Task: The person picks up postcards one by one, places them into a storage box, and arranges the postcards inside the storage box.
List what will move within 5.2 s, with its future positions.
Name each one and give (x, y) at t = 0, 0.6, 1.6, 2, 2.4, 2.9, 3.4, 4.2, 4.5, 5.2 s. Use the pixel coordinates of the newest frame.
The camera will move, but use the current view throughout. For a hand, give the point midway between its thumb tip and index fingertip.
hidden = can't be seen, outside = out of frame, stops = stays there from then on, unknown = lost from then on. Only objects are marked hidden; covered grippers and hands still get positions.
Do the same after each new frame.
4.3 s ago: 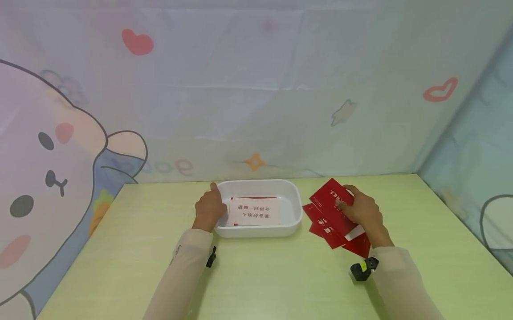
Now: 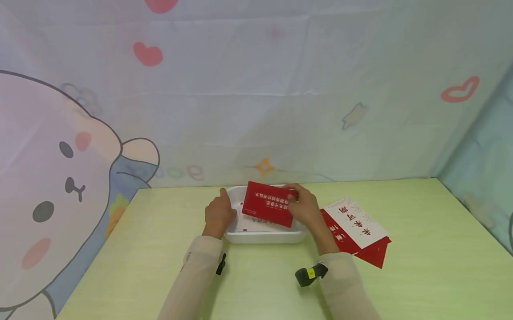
red postcard with two lines of small white text: (269, 204) (265, 210) (262, 213) (262, 215) stops
right hand: (291, 189) (286, 195) (285, 203) (283, 206) (283, 208) (285, 211) (286, 212) (286, 213) (285, 213) (286, 203)

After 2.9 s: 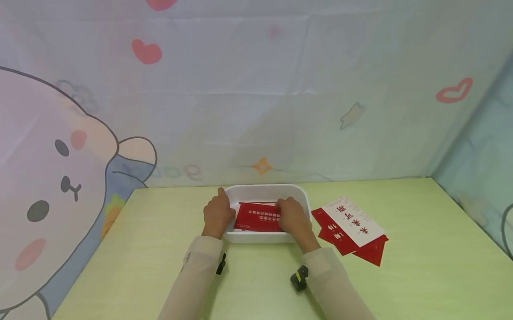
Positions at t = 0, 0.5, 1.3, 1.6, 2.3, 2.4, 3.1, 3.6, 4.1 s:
right hand: (283, 210) (284, 211) (285, 213) (284, 212) (285, 202) (285, 200) (296, 187) (305, 186) (314, 186)

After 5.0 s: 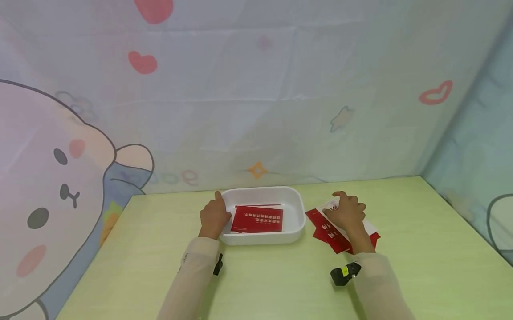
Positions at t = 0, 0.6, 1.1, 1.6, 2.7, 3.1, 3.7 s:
white postcard with four large red characters: (353, 218) (353, 218) (347, 220) (345, 218) (344, 217) (343, 214) (338, 211)
right hand: (332, 199) (340, 207) (340, 210) (341, 209) (344, 207) (343, 207) (346, 202)

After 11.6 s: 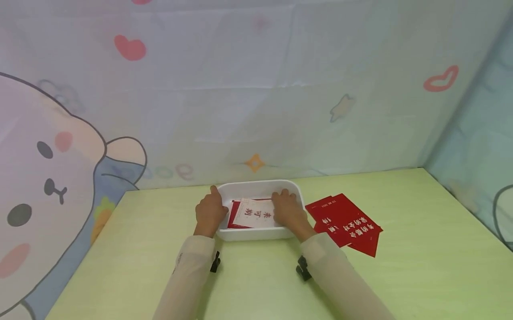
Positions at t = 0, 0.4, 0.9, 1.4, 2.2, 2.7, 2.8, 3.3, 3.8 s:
right hand: (281, 203) (281, 204) (281, 204) (281, 205) (282, 205) (281, 198) (281, 195) (281, 189) (285, 183)

